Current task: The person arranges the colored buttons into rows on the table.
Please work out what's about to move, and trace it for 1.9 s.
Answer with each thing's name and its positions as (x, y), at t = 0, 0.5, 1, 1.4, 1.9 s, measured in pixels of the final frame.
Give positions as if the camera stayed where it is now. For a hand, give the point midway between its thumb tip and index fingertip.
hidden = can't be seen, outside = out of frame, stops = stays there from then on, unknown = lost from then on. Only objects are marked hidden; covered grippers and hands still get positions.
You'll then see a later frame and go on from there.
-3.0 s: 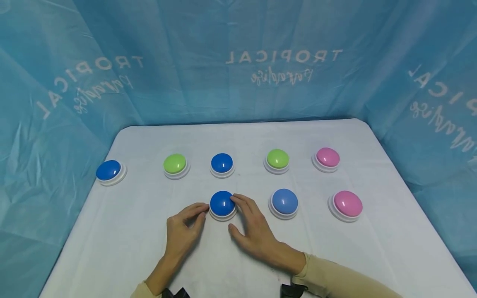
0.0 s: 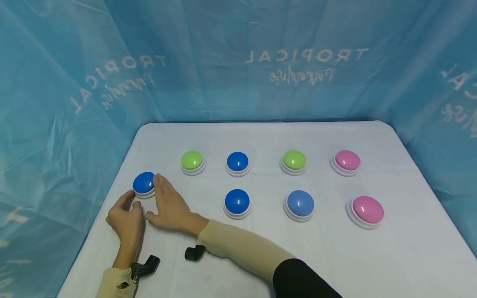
dark blue button with white base: (145, 185) (171, 195) (187, 201) stops
left hand: (134, 196) (155, 201) (170, 205) stops
right hand: (152, 194) (176, 210) (193, 219) stops

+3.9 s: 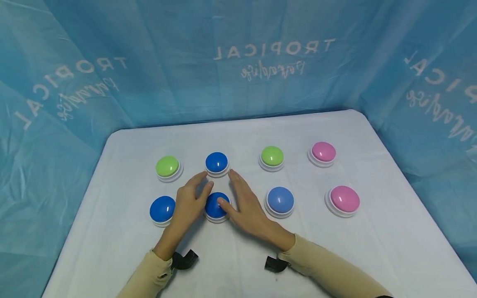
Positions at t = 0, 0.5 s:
left hand: (212, 178) (263, 183)
right hand: (227, 185) (281, 166)

